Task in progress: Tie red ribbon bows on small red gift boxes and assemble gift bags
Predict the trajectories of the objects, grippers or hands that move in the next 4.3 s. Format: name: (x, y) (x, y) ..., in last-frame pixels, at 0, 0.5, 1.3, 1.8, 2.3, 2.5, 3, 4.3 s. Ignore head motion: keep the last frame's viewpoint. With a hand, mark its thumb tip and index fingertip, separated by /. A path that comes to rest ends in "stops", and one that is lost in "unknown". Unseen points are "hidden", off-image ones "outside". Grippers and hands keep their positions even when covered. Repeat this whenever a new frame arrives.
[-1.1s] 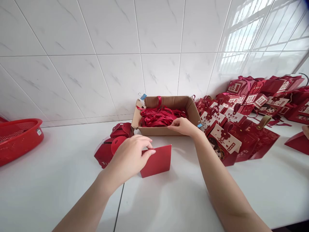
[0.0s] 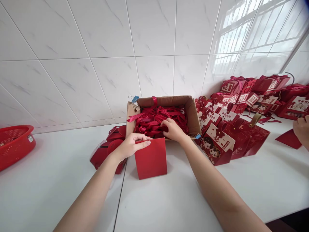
plain red gift bag: (151, 159) (149, 159) (150, 159) (147, 160) (149, 159) (151, 159) (159, 164) (156, 155)
left hand: (152, 142)/(148, 147) (152, 142)/(151, 147) (152, 142)/(147, 148) (152, 143)/(148, 148) (152, 142)/(146, 148) (152, 142)/(145, 148) (160, 147)/(155, 152) (147, 123)/(150, 132)
right hand: (166, 132)/(161, 129) (148, 123)/(145, 119) (156, 123)/(151, 120) (145, 122)/(148, 127) (156, 126)/(153, 123) (161, 126)/(158, 126) (171, 113)/(169, 113) (159, 125)/(152, 127)

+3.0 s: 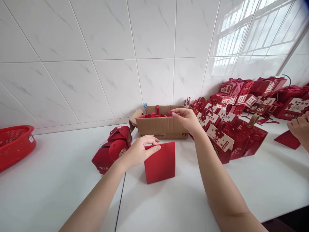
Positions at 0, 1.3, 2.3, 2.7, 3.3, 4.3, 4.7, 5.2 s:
plain red gift bag: (160, 163) (157, 154) (157, 154) (157, 154) (157, 152) (157, 154) stops
short dark red ribbon handle: (170, 114) (171, 116) (164, 141) (161, 136) hidden (165, 146) (161, 148) (159, 149)
left hand: (161, 147)/(156, 152) (149, 123)/(152, 131) (159, 129)/(162, 136) (158, 127)/(160, 135) (155, 138)/(149, 135) (155, 138)/(156, 135) (153, 137)/(156, 139) (153, 137)/(155, 137)
right hand: (171, 114)/(169, 113) (161, 125)/(154, 126) (170, 133)/(169, 129) (168, 133)/(169, 129) (172, 136)/(173, 134) (166, 144)/(164, 143) (161, 138)/(158, 141) (160, 141)/(159, 141)

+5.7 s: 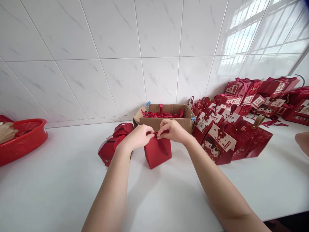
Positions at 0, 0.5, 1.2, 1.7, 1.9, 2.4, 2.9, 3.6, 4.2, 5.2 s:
plain red gift bag: (158, 151) (158, 151) (158, 151) (158, 151) (158, 151) (160, 152) (160, 153) (165, 134) (165, 133) (159, 142)
short dark red ribbon handle: (163, 146) (163, 146) (162, 146) (162, 145) (163, 146) (165, 146) (166, 146) hidden hidden (150, 126)
left hand: (155, 135)/(156, 139) (155, 135)/(156, 139) (155, 136)/(153, 142) (154, 134)/(153, 132) (160, 141)/(155, 134) (156, 134)/(159, 136) (158, 134)/(160, 136) (169, 139)/(158, 142) (158, 133)/(152, 133) (153, 123)/(155, 120)
right hand: (159, 136)/(157, 137) (159, 137)/(157, 138) (158, 135)/(156, 133) (158, 134)/(157, 133) (157, 134)/(157, 133) (160, 136)/(161, 135) (162, 136)/(163, 135) (167, 121)/(170, 121) (171, 115)/(174, 116) (159, 130)/(161, 130)

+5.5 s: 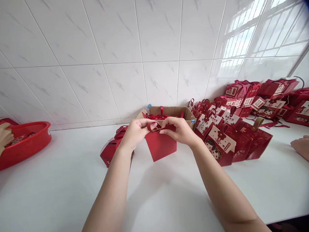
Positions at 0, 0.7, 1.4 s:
left hand: (159, 124)/(159, 123) (161, 125)/(161, 129) (162, 126)/(165, 123)
right hand: (161, 131)/(163, 131) (163, 128)/(165, 129) (163, 126)/(164, 124)

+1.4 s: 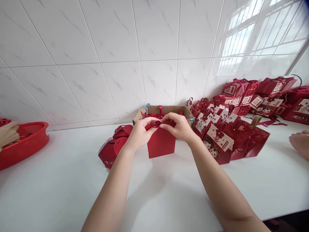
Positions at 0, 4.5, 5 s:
red gift box with rounded flap and gold emblem: (112, 153) (112, 153) (124, 155)
left hand: (160, 126)/(163, 123) (112, 126)/(109, 118) unknown

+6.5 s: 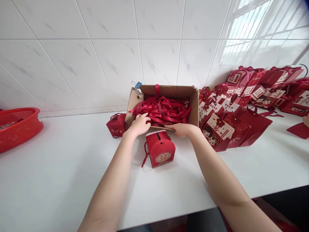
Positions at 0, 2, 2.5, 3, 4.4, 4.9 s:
long red ribbon: hidden hidden hidden hidden (198, 116) (230, 127)
right hand: (178, 133)/(163, 126) (179, 121)/(171, 113) (175, 120)/(175, 114) (166, 114)/(164, 107) (226, 76)/(216, 80) (257, 67)/(258, 82)

